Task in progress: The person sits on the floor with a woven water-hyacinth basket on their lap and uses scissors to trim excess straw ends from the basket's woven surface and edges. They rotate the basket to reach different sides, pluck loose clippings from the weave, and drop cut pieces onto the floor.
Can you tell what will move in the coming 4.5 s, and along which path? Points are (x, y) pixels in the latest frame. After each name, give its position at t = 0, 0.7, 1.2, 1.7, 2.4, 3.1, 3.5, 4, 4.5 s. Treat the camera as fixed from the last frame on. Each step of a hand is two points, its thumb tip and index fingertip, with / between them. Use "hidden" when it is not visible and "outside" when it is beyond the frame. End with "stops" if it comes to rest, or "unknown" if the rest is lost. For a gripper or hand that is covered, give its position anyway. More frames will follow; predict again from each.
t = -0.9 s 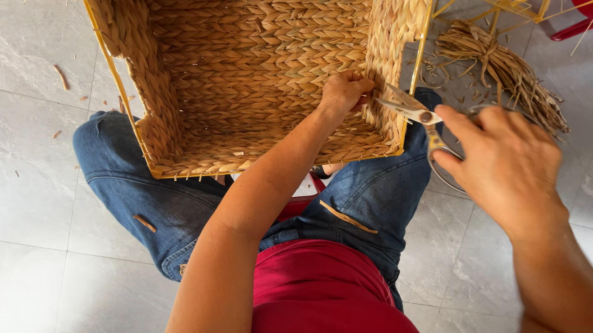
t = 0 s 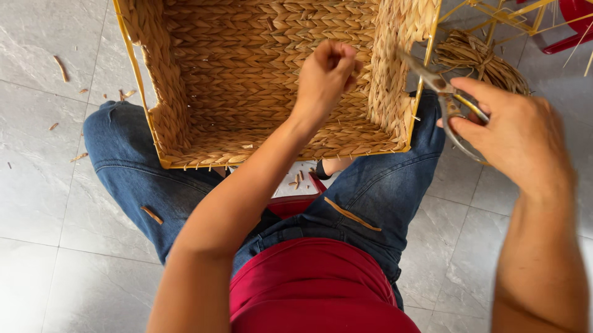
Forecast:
woven water-hyacinth basket: (276, 76) (276, 76) (276, 76) (276, 76) (276, 76) (278, 89) (287, 88) (277, 82) (274, 82)
metal scissors: (445, 91) (459, 113) (447, 163) (429, 175) (421, 167) (434, 93) (446, 115) (426, 119) (424, 124)
left hand: (353, 61)/(354, 64) (320, 167)/(320, 139) (375, 152)/(376, 124) (368, 135)/(365, 134) (367, 111)/(367, 106) (145, 96)/(139, 74) (141, 97)/(148, 93) (276, 126)/(249, 75) (333, 160)/(345, 132)
right hand: (450, 119)/(458, 82) (446, 134)/(452, 110) (439, 187)/(442, 155) (428, 208)/(437, 166) (431, 188)/(428, 162) (416, 112)/(439, 87) (423, 129)/(447, 109) (406, 133)/(431, 115) (405, 136)/(431, 118)

